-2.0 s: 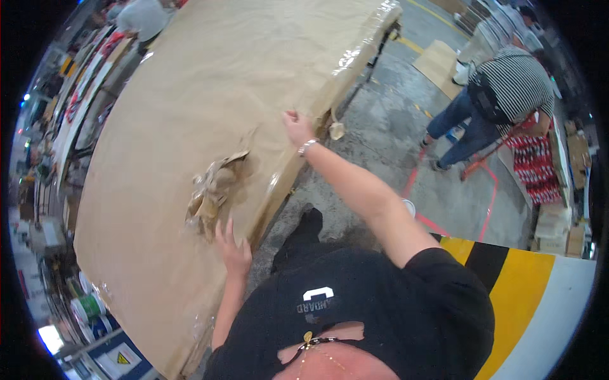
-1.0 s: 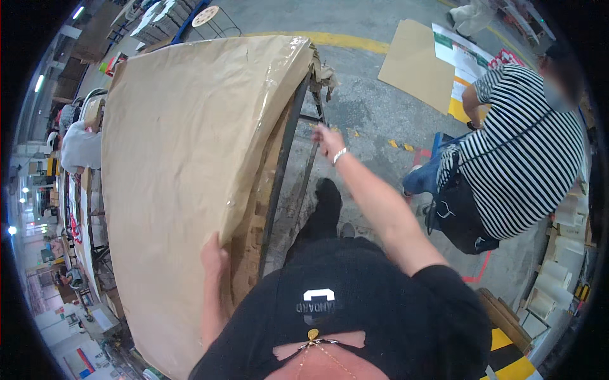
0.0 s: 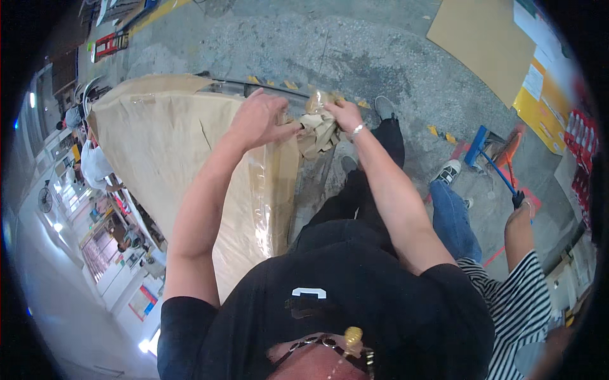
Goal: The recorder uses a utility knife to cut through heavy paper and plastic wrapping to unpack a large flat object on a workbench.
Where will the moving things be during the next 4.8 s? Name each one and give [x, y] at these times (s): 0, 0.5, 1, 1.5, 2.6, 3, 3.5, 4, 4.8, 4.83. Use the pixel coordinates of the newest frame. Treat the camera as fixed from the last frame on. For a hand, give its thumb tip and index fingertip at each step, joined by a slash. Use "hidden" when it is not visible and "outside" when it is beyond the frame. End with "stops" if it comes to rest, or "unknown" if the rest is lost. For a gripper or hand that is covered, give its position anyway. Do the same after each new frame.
utility knife: [354, 139] [362, 141] [334, 150] [334, 157] hidden hidden hidden hidden [338, 146] [339, 147]
large brown paper wrapping: [205, 166] [201, 147] [218, 146] [228, 134] [232, 132] [232, 135] [234, 134] [236, 130] [218, 167] [219, 165]
torn taped brown paper scrap: [319, 102] [352, 143] [363, 201] [371, 195] [374, 192] [371, 198] [376, 192] [387, 170] [295, 133] [293, 132]
left hand: [292, 129]/[283, 103] [330, 153]/[329, 141] [348, 187]/[350, 183] [359, 181]/[358, 176] [364, 179]/[361, 170] [361, 181]/[360, 172] [367, 177]/[365, 169] [371, 152]/[366, 145] [272, 137]/[277, 123] [271, 137]/[274, 128]
right hand: [320, 106]/[327, 110] [350, 144]/[350, 146] [342, 149]/[344, 158] [332, 149]/[333, 160] [328, 159]/[328, 168] [322, 165]/[321, 172] [328, 171]/[325, 169] [325, 180]/[317, 180] [333, 152]/[331, 159] [333, 153]/[330, 159]

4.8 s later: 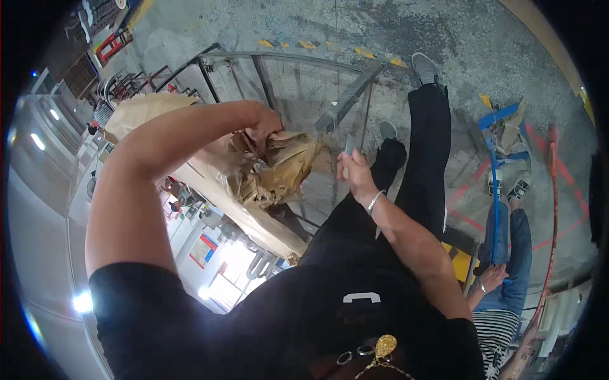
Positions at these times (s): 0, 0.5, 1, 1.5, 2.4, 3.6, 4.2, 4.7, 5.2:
utility knife: [349, 145] [313, 177] [324, 155] [331, 142] [333, 137] [322, 139] [329, 144] stops
large brown paper wrapping: [228, 171] [246, 181] [246, 176] [240, 170] stops
torn taped brown paper scrap: [286, 140] [264, 116] [311, 123] [340, 113] [350, 119] [344, 136] [350, 133] [352, 137] [350, 140]
left hand: [262, 152]/[269, 133] [284, 187]/[288, 182] [293, 154]/[289, 147] [321, 135]/[327, 112] [325, 135]/[324, 122] [317, 145]/[325, 138] stops
right hand: [341, 154]/[338, 161] [307, 185]/[309, 164] [311, 155]/[310, 165] [331, 151]/[329, 162] [341, 136]/[342, 140] [344, 149]/[340, 138] [333, 150]/[334, 150] [335, 151]/[334, 139] [331, 153]/[329, 148]

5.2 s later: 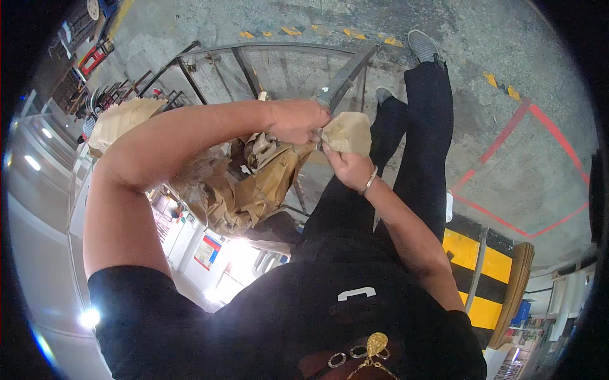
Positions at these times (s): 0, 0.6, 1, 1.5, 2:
utility knife: [320, 139] [319, 137] [317, 150] [327, 148] [313, 166]
large brown paper wrapping: [226, 180] [226, 180] [226, 182] [219, 183] [219, 190]
torn taped brown paper scrap: [347, 133] [345, 123] [336, 125] [309, 120] [302, 142]
left hand: [311, 140]/[316, 129] [313, 139]/[322, 131] [307, 134]/[323, 125] [284, 154]/[298, 139] [282, 178]/[283, 157]
right hand: [326, 149]/[323, 143] [320, 158]/[328, 165] [313, 171]/[322, 179] [327, 169]/[338, 146] [301, 193]/[304, 156]

